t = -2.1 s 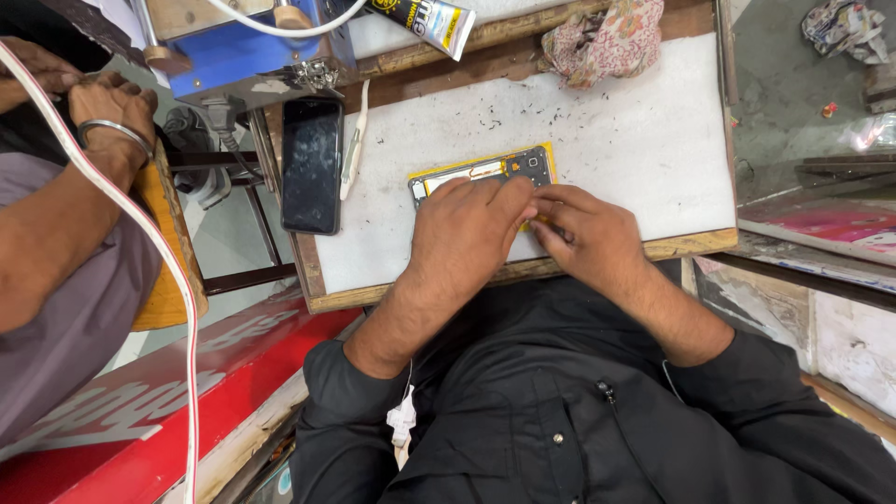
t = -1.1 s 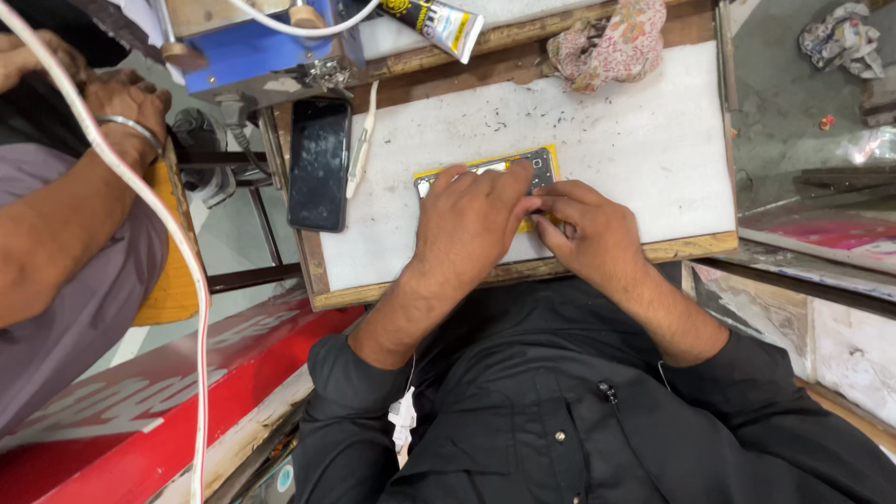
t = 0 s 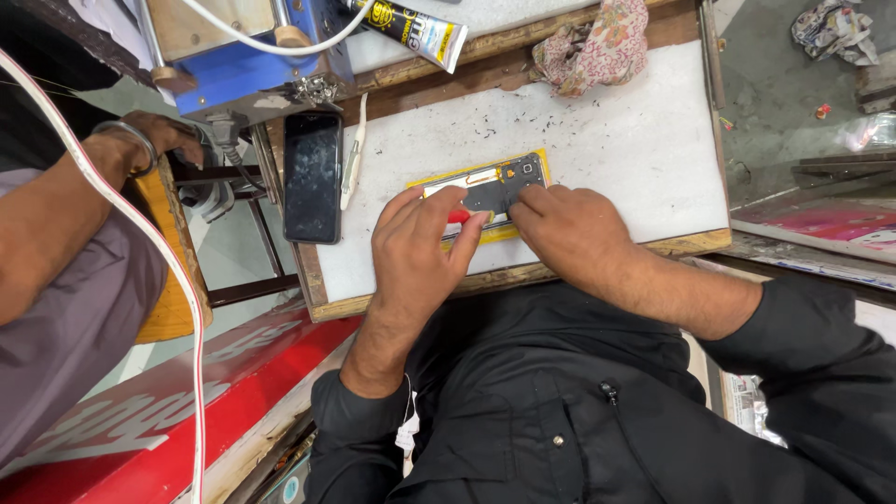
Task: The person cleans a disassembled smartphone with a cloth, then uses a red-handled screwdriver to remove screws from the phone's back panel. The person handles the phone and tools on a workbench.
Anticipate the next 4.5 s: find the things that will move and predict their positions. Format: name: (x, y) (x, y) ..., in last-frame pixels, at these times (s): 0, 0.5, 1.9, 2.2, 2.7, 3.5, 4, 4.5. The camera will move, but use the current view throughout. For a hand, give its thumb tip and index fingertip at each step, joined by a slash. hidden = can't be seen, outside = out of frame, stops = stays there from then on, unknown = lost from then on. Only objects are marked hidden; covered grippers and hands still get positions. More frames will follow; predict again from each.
red-handled screwdriver: (461, 217) (459, 230) hidden hidden hidden hidden hidden (522, 211)
left hand: (483, 216)/(461, 193) (479, 230)/(456, 208) (568, 226)/(586, 205) (558, 226)/(578, 208) (559, 227)/(573, 211) (556, 218)/(565, 199) (554, 223)/(561, 190) (541, 210)/(526, 189)
right hand: (530, 234)/(526, 221) (527, 228)/(527, 216) (579, 228)/(572, 163) (575, 226)/(572, 163) (573, 227)/(565, 165) (565, 226)/(559, 174) (565, 230)/(556, 179) (555, 228)/(551, 206)

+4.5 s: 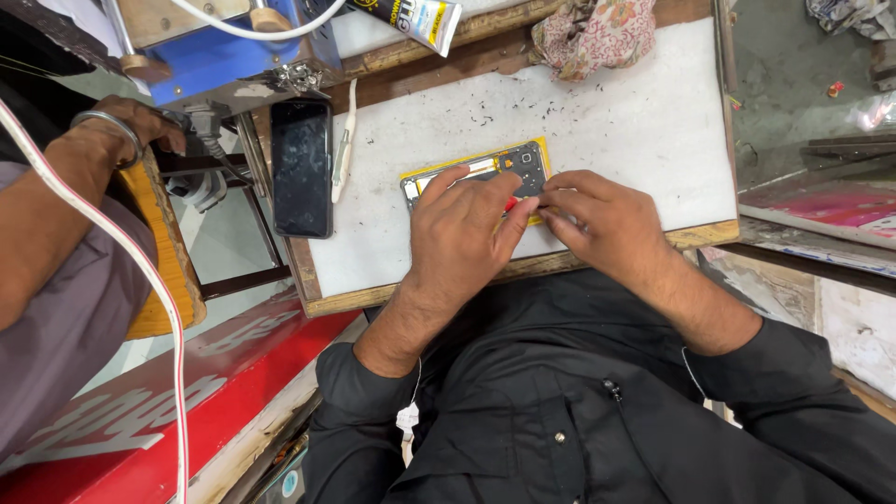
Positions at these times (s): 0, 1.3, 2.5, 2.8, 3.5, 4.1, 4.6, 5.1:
red-handled screwdriver: (511, 204) (359, 200) hidden hidden hidden (515, 149) hidden hidden
left hand: (531, 203)/(514, 181) (384, 189)/(353, 177) (526, 153)/(530, 117) (538, 147)/(534, 103) (529, 151)/(549, 109) (520, 144)/(520, 112) (543, 152)/(552, 115) (529, 154)/(541, 109)

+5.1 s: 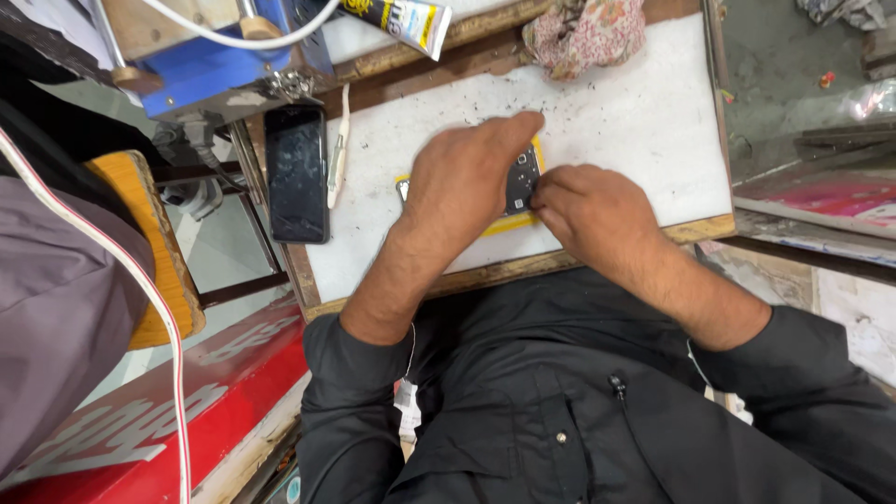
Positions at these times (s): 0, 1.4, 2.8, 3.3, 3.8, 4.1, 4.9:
disassembled smartphone: (472, 188) (477, 194) (458, 208) (466, 201) (472, 203) stops
red-handled screwdriver: hidden (437, 171) (353, 215) (386, 195) (383, 190) hidden hidden
left hand: (523, 154)/(534, 109) (459, 163)/(431, 149) (368, 207)/(339, 196) (390, 202)/(381, 176) (402, 190)/(379, 169) (409, 204)/(406, 178) (410, 198)/(408, 177)
right hand: (539, 214)/(540, 206) (516, 160)/(520, 152) (513, 161)/(517, 151) (621, 160)/(618, 158) (533, 232)/(512, 156) (538, 230)/(523, 168) (561, 232)/(556, 222)

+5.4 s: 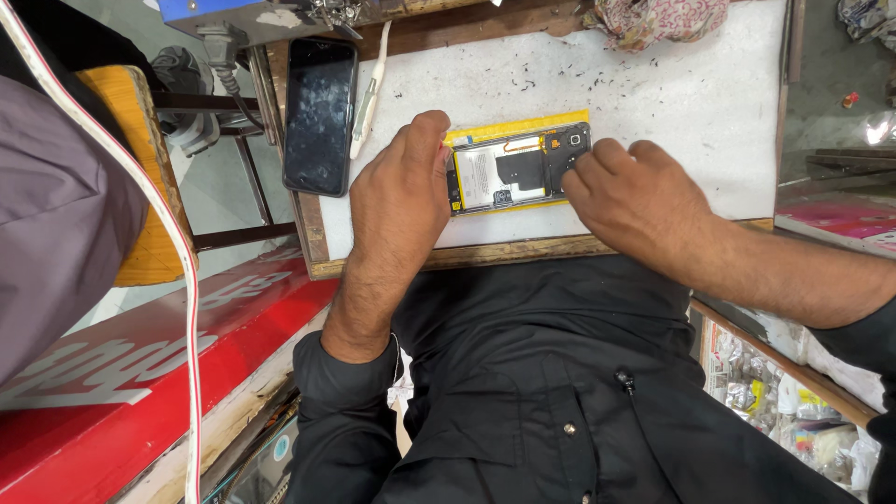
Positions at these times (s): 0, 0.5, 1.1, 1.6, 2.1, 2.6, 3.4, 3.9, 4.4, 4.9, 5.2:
disassembled smartphone: (518, 168) (517, 167) (512, 164) (510, 170) (506, 168) (507, 168) (509, 173) (501, 180) (505, 180) (514, 164) (512, 167)
red-handled screwdriver: hidden (427, 141) (431, 141) (412, 146) (394, 152) (391, 152) (403, 152) (402, 152) hidden hidden hidden
left hand: (447, 151)/(441, 125) (448, 146)/(431, 113) (434, 144)/(426, 102) (436, 148)/(431, 111) (417, 142)/(389, 118) (412, 149)/(383, 126) (418, 153)/(402, 132) (415, 149)/(400, 137) (438, 141)/(426, 114) (436, 145)/(430, 122) (437, 142)/(423, 123)
right hand: (592, 205)/(596, 194) (663, 164)/(657, 159) (469, 191)/(461, 152) (465, 170)/(461, 135) (458, 161)/(453, 142) (455, 153)/(448, 138) (449, 149)/(445, 135) (446, 144)/(442, 127) (502, 230)/(470, 175) (492, 239)/(463, 205) (482, 245)/(462, 209)

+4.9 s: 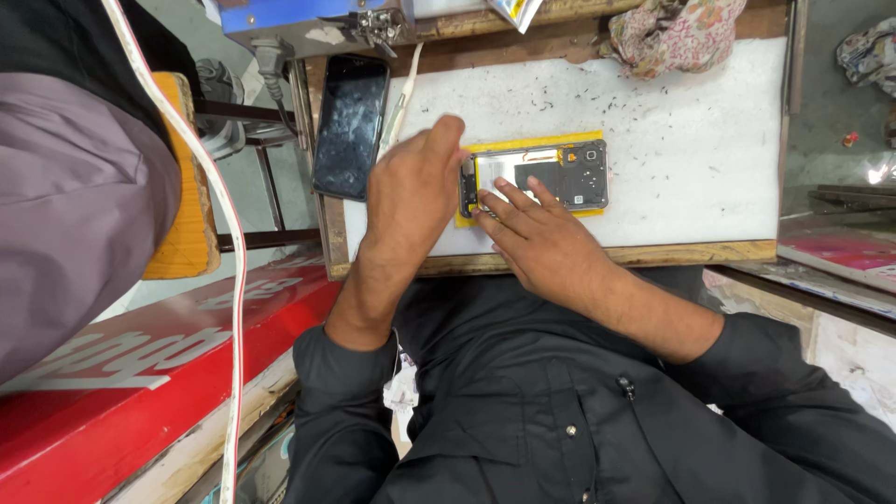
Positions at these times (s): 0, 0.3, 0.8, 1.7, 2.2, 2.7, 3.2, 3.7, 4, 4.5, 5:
red-handled screwdriver: hidden hidden hidden (431, 159) (433, 157) (450, 144) (435, 140) (439, 143) (452, 148) (451, 159) (408, 146)
left hand: (461, 156)/(457, 134) (462, 153)/(450, 135) (458, 152)/(460, 124) (447, 153)/(432, 132) (449, 152)/(432, 131) (465, 157)/(452, 134) (454, 150)/(442, 129) (459, 154)/(446, 133) (460, 155)/(453, 121) (459, 159)/(448, 119) (417, 156)/(404, 116)
right hand: (507, 250)/(481, 215) (497, 255)/(480, 219) (497, 252)/(479, 221) (496, 253)/(480, 222) (496, 252)/(480, 222) (497, 250)/(480, 220) (496, 251)/(477, 223) (496, 252)/(481, 224) (496, 248)/(481, 221) (496, 249)/(481, 221) (485, 180)/(482, 169)

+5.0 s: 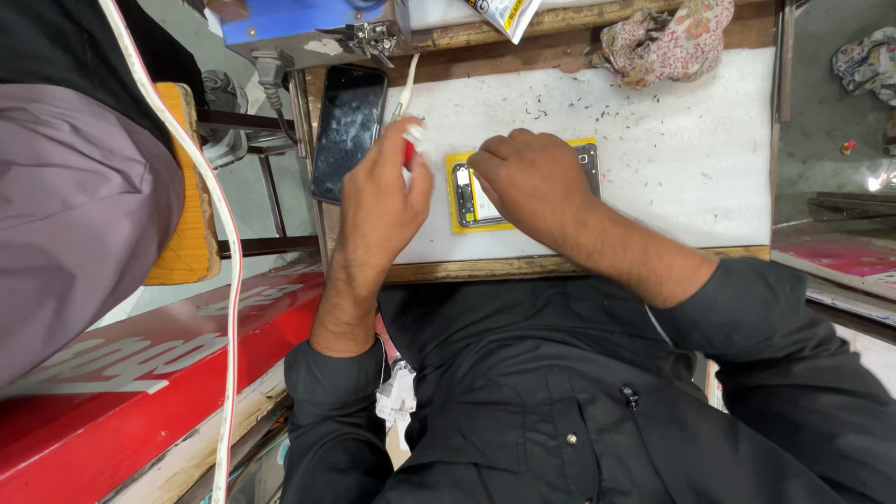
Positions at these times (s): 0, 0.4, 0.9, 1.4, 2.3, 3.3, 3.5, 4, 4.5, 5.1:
disassembled smartphone: (526, 186) (527, 186) (522, 193) (543, 179) (543, 179) (535, 181) (537, 180) (535, 180) (531, 183) (529, 178)
red-handled screwdriver: (410, 148) (440, 165) (432, 170) (473, 166) (659, 169) (441, 180) (467, 188) hidden hidden (444, 165)
left hand: (419, 159)/(407, 119) (449, 172)/(438, 157) (445, 172)/(437, 157) (463, 169)/(461, 167) (635, 175)/(640, 162) (459, 176)/(436, 156) (476, 187)/(460, 172) (468, 185)/(472, 160) (462, 183)/(469, 163) (462, 173)/(442, 146)
right hand: (487, 182)/(484, 172) (480, 174)/(478, 165) (481, 163)/(477, 147) (675, 161)/(680, 156) (697, 162)/(679, 151) (518, 268)/(504, 248) (519, 266)/(506, 249) (519, 265)/(506, 248) (511, 251)/(499, 230) (480, 199)/(477, 180)

